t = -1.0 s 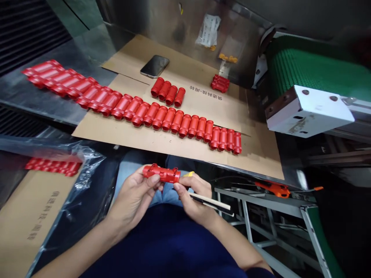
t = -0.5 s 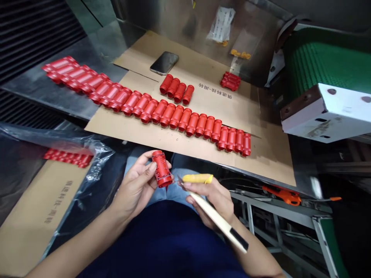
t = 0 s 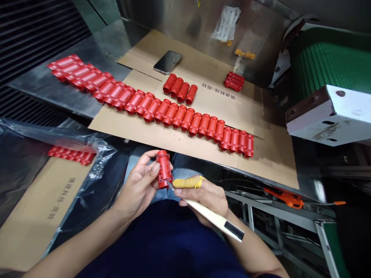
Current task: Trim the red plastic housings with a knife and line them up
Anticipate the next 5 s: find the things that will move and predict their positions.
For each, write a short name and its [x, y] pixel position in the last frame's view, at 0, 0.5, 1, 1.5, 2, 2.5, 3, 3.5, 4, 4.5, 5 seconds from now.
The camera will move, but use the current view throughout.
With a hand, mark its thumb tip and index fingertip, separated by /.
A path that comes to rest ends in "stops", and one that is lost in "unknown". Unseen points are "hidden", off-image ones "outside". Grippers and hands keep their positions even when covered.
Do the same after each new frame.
red plastic housing: [164, 169] [162, 169] [162, 169] [160, 174] [163, 176] [165, 179] [161, 174] [162, 178] [163, 181] stops
cream-handled trimming knife: [208, 214] [211, 211] [206, 214] [210, 214] [200, 222] [205, 232] [203, 217] [201, 220] [200, 223] [200, 221] [201, 237]
left hand: [163, 164]/[162, 154] [160, 163]/[161, 154] [161, 163]/[162, 155] [163, 162]/[172, 157] [166, 163]/[175, 158] [169, 168]/[176, 164] [164, 161]/[172, 157] [165, 165]/[176, 161] [168, 168]/[179, 165] stops
right hand: [180, 202]/[174, 193] [182, 202]/[178, 193] [178, 202]/[172, 193] [181, 199]/[178, 192] [171, 208]/[159, 200] [167, 215]/[166, 220] [175, 205]/[168, 198] [170, 212]/[162, 205] [167, 215]/[158, 208] [169, 216]/[161, 209] [167, 217]/[162, 214]

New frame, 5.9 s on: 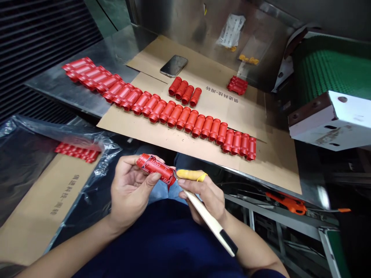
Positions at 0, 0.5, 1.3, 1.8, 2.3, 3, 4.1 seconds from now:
red plastic housing: [157, 168] [154, 170] [161, 169] [157, 167] [161, 172] [162, 172] [165, 175]
cream-handled trimming knife: [205, 215] [208, 215] [202, 179] [207, 206] [195, 207] [200, 209] [214, 188]
left hand: [162, 172]/[148, 164] [161, 173]/[144, 165] [165, 174]/[152, 163] [159, 171]/[149, 161] [168, 179]/[159, 172] stops
right hand: [183, 193]/[177, 182] [185, 193]/[181, 184] [194, 184]/[188, 183] [183, 190]/[178, 180] [173, 188]/[168, 177] [176, 189]/[171, 180] [187, 179]/[186, 171]

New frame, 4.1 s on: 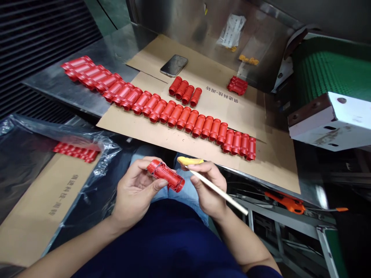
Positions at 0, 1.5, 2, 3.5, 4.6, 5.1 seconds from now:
red plastic housing: [166, 175] [165, 175] [167, 176] [157, 193] [160, 186] [156, 171]
cream-handled trimming knife: [215, 188] [205, 211] [215, 193] [205, 168] [206, 167] [212, 209]
left hand: [168, 179]/[159, 172] [170, 181]/[161, 175] [167, 179]/[159, 167] [175, 177]/[178, 178] [163, 165]/[178, 164] [167, 175]/[162, 165]
right hand: [188, 179]/[187, 171] [180, 191]/[176, 182] [189, 185]/[187, 178] [178, 189]/[177, 187] [176, 177]/[180, 176] [187, 190]/[181, 178]

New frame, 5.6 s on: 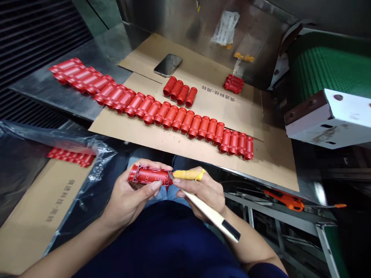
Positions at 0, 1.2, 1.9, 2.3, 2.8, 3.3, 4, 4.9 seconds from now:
red plastic housing: [150, 175] [157, 173] [150, 180] [154, 172] [161, 178] stops
cream-handled trimming knife: [205, 209] [209, 218] [201, 217] [205, 212] [201, 217] [195, 220] stops
left hand: [163, 180]/[158, 169] [167, 178]/[163, 170] [164, 184]/[155, 172] [161, 175]/[161, 167] [161, 169]/[170, 161] [163, 169]/[175, 166] [164, 170]/[175, 166] [162, 169]/[171, 163]
right hand: [179, 192]/[173, 182] [180, 225]/[175, 220] [179, 191]/[172, 179] [188, 181]/[183, 174] [170, 206]/[162, 197] [160, 207]/[153, 194] [157, 206]/[147, 197] [156, 207]/[150, 199]

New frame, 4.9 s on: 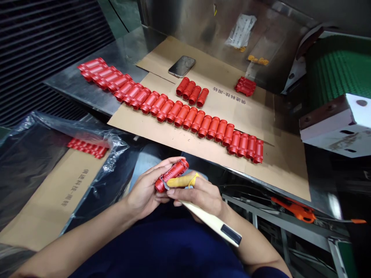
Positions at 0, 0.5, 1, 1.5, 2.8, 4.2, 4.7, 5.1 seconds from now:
red plastic housing: [172, 175] [170, 173] [172, 171] [169, 166] [168, 170] [165, 173] [170, 170] [169, 167]
cream-handled trimming knife: [205, 216] [204, 215] [209, 224] [218, 196] [216, 198] [209, 212] [219, 213] [227, 194]
left hand: [172, 164]/[181, 160] [172, 162]/[179, 157] [173, 162]/[180, 158] [170, 163]/[169, 146] [171, 176]/[165, 157] [169, 179]/[162, 162] [171, 172]/[167, 148] [169, 173]/[164, 146]
right hand: [167, 198]/[163, 190] [173, 201]/[167, 193] [173, 219]/[167, 216] [195, 179]/[192, 171] [192, 180]/[187, 173] [185, 187]/[179, 178] [189, 187]/[185, 186] [196, 186]/[192, 178]

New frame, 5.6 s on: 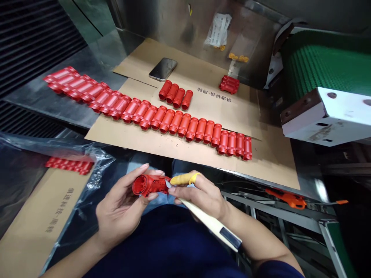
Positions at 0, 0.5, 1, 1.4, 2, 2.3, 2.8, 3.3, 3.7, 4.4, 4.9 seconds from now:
red plastic housing: [151, 185] [156, 180] [155, 179] [162, 174] [161, 181] [154, 181] [156, 183] [157, 178] [160, 177] [204, 95] hidden
cream-handled trimming knife: [205, 219] [207, 225] [232, 199] [225, 204] [209, 217] [220, 210] [211, 215] [213, 209] [219, 185] [253, 195] [272, 192]
left hand: [157, 190]/[147, 165] [156, 182]/[150, 155] [151, 177]/[149, 154] [161, 176]/[157, 153] [167, 187]/[161, 174] [160, 185]/[152, 171] [162, 189]/[155, 173] [161, 184]/[154, 157] [160, 181]/[152, 152] [204, 99]/[202, 90] [245, 89]/[244, 81]
right hand: [175, 200]/[170, 191] [177, 200]/[172, 198] [201, 187]/[197, 184] [195, 188]/[190, 181] [184, 193]/[176, 183] [193, 187]/[187, 178] [183, 194]/[175, 186] [181, 196]/[177, 189] [186, 185]/[184, 179] [234, 208]/[224, 196] [258, 189]/[239, 192]

